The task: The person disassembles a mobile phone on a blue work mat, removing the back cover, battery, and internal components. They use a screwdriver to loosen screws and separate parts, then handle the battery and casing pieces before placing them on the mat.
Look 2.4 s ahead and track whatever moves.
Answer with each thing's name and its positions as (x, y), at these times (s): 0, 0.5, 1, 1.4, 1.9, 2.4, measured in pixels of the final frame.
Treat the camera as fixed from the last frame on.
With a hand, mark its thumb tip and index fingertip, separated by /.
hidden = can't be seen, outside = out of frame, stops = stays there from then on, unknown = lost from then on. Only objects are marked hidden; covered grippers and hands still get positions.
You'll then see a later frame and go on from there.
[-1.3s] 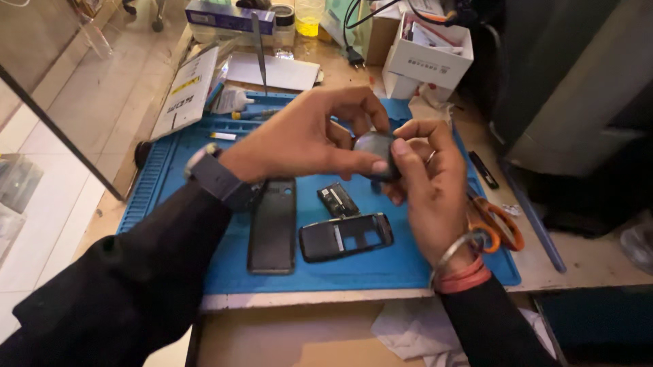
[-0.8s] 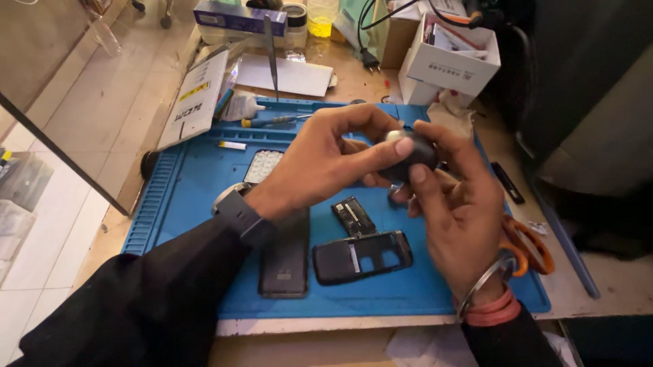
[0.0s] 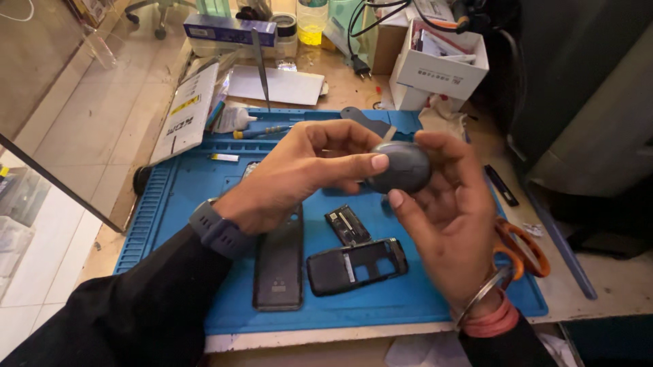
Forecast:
dark gray oval earbud case: (399, 167) (393, 173) (392, 175) stops
left hand: (379, 162)/(384, 157) (374, 167)/(385, 156) (384, 177)/(395, 159) (385, 178)/(395, 164) (384, 194)/(398, 160) (380, 162)/(392, 163)
right hand: (395, 191)/(419, 140) (402, 183)/(410, 142) (399, 185)/(402, 148) (397, 189)/(400, 150) (406, 184)/(408, 146) (409, 182)/(404, 149)

